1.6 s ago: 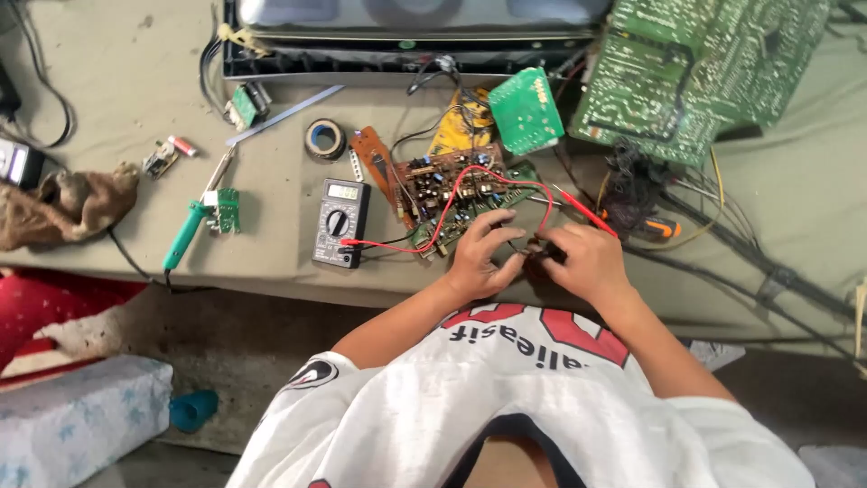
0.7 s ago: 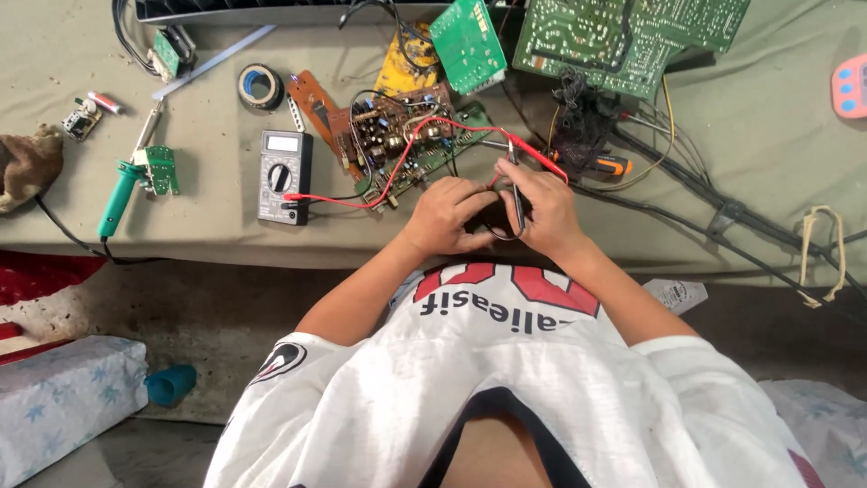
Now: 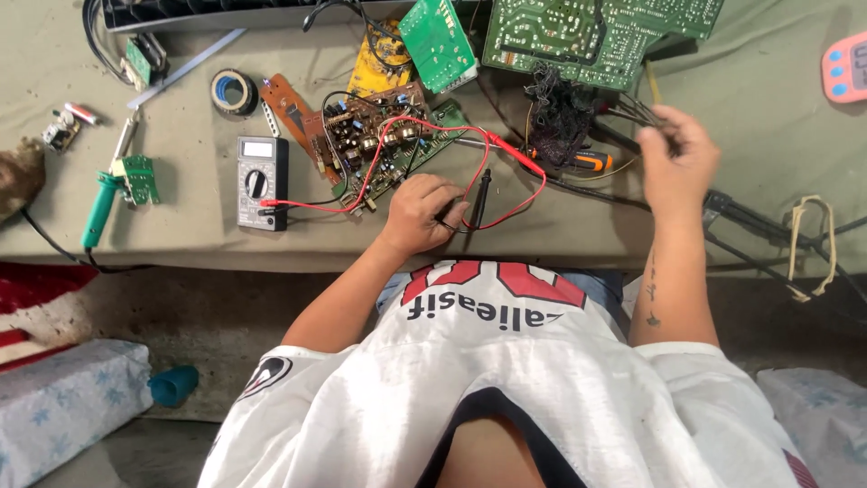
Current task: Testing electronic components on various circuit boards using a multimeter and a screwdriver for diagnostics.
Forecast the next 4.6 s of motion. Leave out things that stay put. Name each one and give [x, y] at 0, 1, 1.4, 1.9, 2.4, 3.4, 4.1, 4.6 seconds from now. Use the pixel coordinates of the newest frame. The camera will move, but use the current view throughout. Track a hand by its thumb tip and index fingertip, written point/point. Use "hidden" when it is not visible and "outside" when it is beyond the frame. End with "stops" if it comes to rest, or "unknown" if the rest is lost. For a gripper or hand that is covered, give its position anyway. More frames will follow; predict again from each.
black multimeter probe: [478, 199] [478, 199] [486, 203] [575, 155] [614, 145] [594, 144] [491, 204] [539, 147]
red multimeter probe: [515, 155] [515, 155] [515, 155] [515, 155] [515, 155] [515, 155] [479, 211] [513, 166]
left hand: [465, 200]/[461, 194] [451, 197]/[446, 191] [450, 195]/[442, 190] [455, 196]/[446, 181] [464, 193]/[450, 177] [452, 196]/[461, 192] [480, 194]/[486, 187] [505, 211]/[497, 184]
right hand: [651, 131]/[657, 108] [484, 217]/[490, 190] [478, 206]/[482, 193] [559, 143]/[560, 134] [597, 144]/[598, 132] [581, 134]/[569, 119] [464, 242]/[466, 223] [498, 173]/[501, 158]

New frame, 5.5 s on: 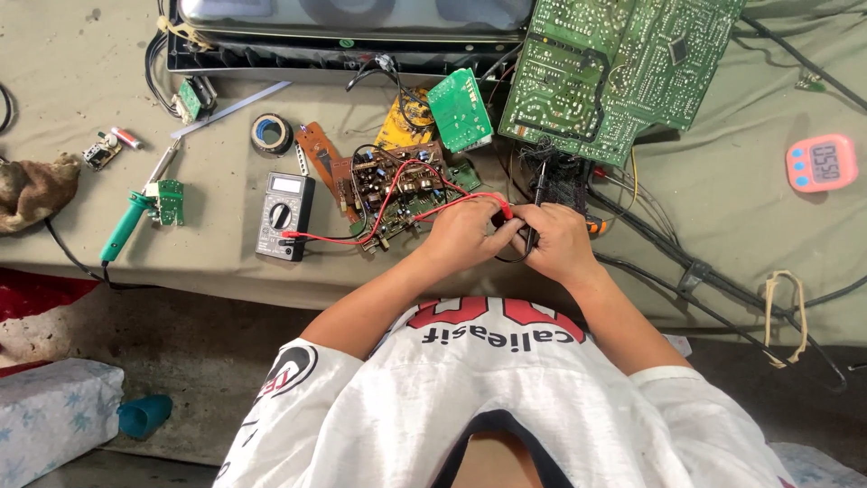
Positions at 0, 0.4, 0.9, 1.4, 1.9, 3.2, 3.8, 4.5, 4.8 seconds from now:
black multimeter probe: [536, 203] [582, 189] [573, 194] [581, 199] [582, 195] [576, 194] stops
red multimeter probe: [505, 210] [481, 179] [493, 155] [512, 165] [510, 157] [510, 163] [506, 165] [521, 178] [516, 184]
left hand: [514, 225]/[498, 224] [485, 181]/[487, 171] [511, 152]/[508, 152] [531, 165]/[535, 158] [530, 150]/[533, 147] [526, 155]/[530, 150] [526, 156]/[528, 151] [540, 169]/[545, 169] [543, 176]/[548, 177]
right hand: [513, 223]/[514, 217] [582, 191]/[570, 164] [569, 190]/[563, 166] [573, 190]/[566, 169] [575, 189]/[569, 169] [568, 187]/[565, 165] [563, 186]/[561, 166] [543, 194]/[560, 166] [547, 188]/[554, 175]

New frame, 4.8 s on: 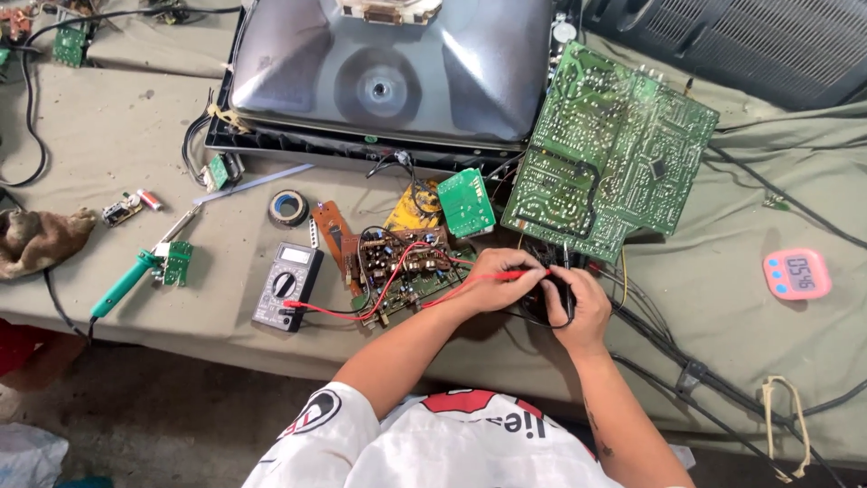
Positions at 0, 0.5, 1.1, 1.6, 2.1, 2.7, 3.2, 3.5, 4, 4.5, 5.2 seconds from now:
red multimeter probe: [515, 275] [515, 257] [511, 254] [514, 259] [517, 258] [516, 264] [523, 266] [521, 264] [519, 262] [523, 266] [510, 262]
left hand: [541, 270]/[545, 271] [532, 251]/[538, 246] [529, 248]/[535, 244] [533, 252]/[537, 248] [533, 254]/[539, 251] [534, 257]/[540, 253] [540, 262]/[546, 259] [539, 260]/[545, 257] [538, 257]/[544, 252] [540, 261]/[546, 258] [526, 254]/[531, 250]
right hand: [543, 281]/[550, 270] [549, 274]/[557, 257] [547, 277]/[555, 261] [552, 276]/[556, 262] [563, 277]/[557, 261] [558, 278]/[552, 263] [559, 278]/[555, 264] [564, 279]/[557, 266] [565, 281]/[557, 268] [563, 280]/[557, 267] [550, 280]/[546, 269]

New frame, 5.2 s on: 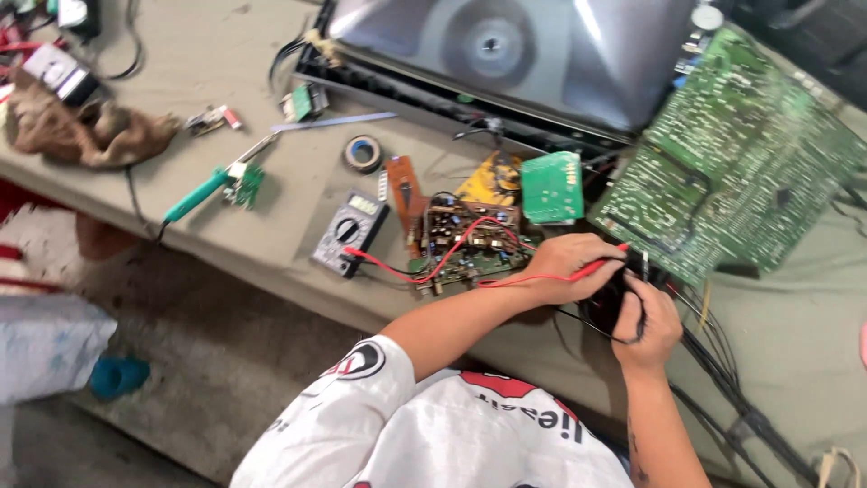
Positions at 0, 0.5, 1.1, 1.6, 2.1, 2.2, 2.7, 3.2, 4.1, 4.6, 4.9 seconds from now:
red multimeter probe: [596, 264] [600, 269] [602, 268] [599, 263] [609, 273] stops
left hand: [617, 261]/[623, 258] [619, 267]/[626, 265] [622, 266]/[631, 265] [621, 261]/[629, 259] [628, 271]/[634, 270] [626, 267]/[634, 266] [630, 275]/[637, 272] stops
right hand: [632, 293]/[628, 280] [632, 292]/[626, 280] [640, 293]/[632, 279] [644, 295]/[635, 281] [646, 295]/[636, 282] [647, 294]/[637, 281] [645, 294]/[636, 283] [651, 298]/[644, 284] [643, 301]/[636, 290] stops

